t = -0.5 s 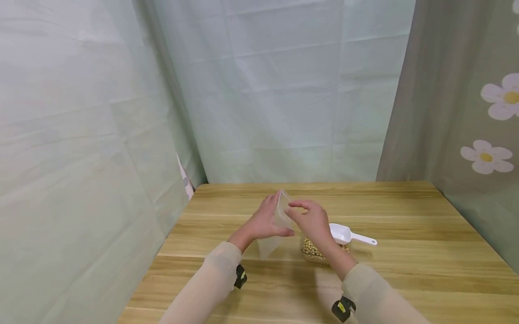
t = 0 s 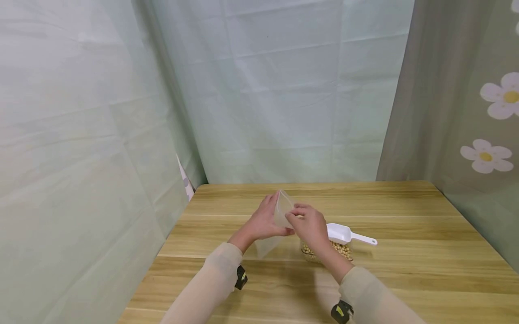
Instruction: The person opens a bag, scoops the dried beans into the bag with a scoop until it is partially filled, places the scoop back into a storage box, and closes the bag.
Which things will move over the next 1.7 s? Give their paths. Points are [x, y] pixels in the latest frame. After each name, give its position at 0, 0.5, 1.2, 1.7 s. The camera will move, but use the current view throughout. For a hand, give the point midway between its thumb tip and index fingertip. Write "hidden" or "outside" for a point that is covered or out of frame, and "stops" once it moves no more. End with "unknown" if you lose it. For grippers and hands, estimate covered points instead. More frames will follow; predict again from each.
right hand: [277, 215] [276, 210] [285, 199] [288, 211]

